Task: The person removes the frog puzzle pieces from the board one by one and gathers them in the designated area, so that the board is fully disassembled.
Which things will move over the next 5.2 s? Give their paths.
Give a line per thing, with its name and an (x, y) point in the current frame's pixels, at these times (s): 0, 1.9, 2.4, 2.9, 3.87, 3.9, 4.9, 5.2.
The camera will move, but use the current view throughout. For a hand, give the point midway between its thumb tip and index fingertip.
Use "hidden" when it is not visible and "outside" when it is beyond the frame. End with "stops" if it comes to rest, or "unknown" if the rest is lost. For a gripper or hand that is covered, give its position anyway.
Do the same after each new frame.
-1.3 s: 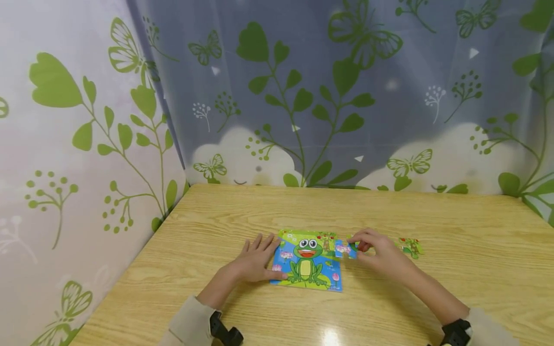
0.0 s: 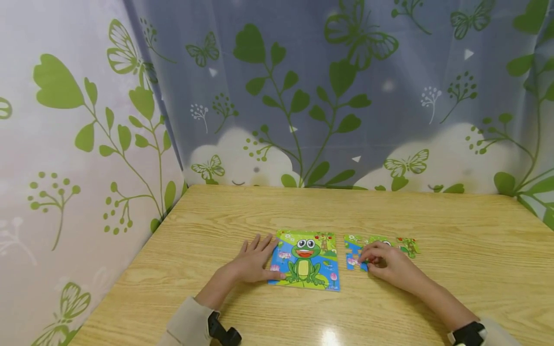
frog mouth puzzle piece: (305, 259) (304, 258) (305, 256) (305, 256) (347, 250) (348, 250) (388, 265) (388, 267)
right hand: (359, 259) (305, 251) (303, 252) (304, 253) (344, 248) (347, 248) (385, 262) (385, 264)

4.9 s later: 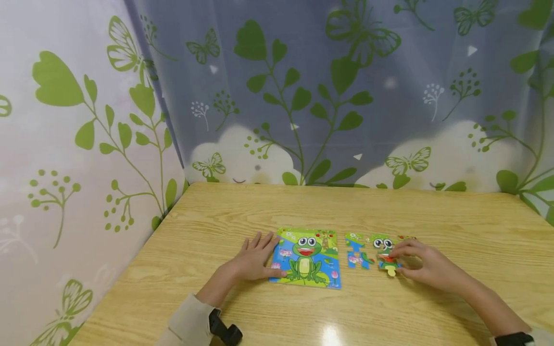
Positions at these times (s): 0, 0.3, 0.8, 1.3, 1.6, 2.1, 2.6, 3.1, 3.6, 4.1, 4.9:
blue puzzle piece with green lily pad: (328, 260) (328, 260) (328, 260) (328, 260) (328, 260) (328, 260) (328, 260) (329, 256) (329, 255) (338, 252) (391, 253)
right hand: (386, 260) (386, 262) (384, 262) (384, 262) (384, 261) (361, 252) (323, 253) (322, 252) (322, 252) (329, 249) (389, 251)

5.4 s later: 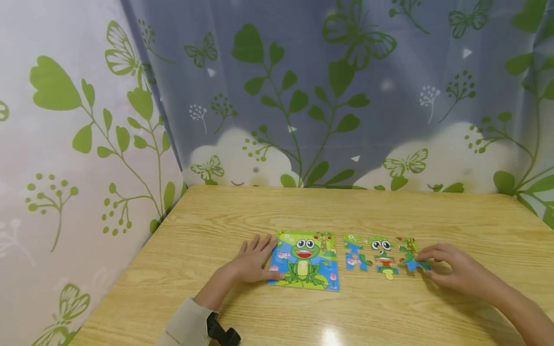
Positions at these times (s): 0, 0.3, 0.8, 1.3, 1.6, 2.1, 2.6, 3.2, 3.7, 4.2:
corner puzzle piece with pink flower: (278, 275) (278, 275) (278, 275) (278, 275) (278, 275) (278, 275) (278, 275) (278, 271) (278, 269) (297, 261)
right hand: (413, 263) (412, 267) (410, 268) (408, 262) (382, 254) (318, 255) (288, 261) (284, 262) (285, 260) (301, 253)

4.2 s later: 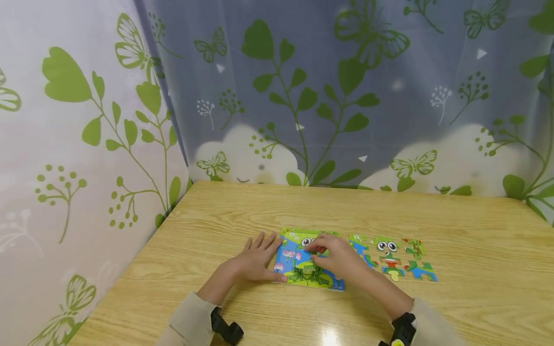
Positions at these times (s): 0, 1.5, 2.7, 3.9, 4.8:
corner puzzle piece with pink flower: (302, 259) (366, 288) stops
frog belly puzzle piece: (308, 277) (308, 277) (308, 277) (307, 274) (327, 269)
right hand: (306, 251) (361, 279) (325, 264) (312, 264) (332, 262)

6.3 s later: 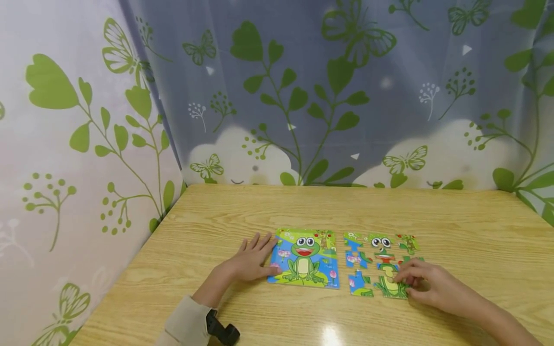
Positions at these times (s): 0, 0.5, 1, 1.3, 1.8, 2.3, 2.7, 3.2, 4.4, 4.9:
corner puzzle piece with lotus bud: (328, 278) (328, 278) (328, 278) (328, 278) (328, 278) (328, 275) (328, 275) (339, 269) (424, 288) hidden
right hand: (392, 280) (392, 282) (375, 269) (345, 266) (323, 269) (322, 268) (322, 268) (336, 263) (419, 285) unknown

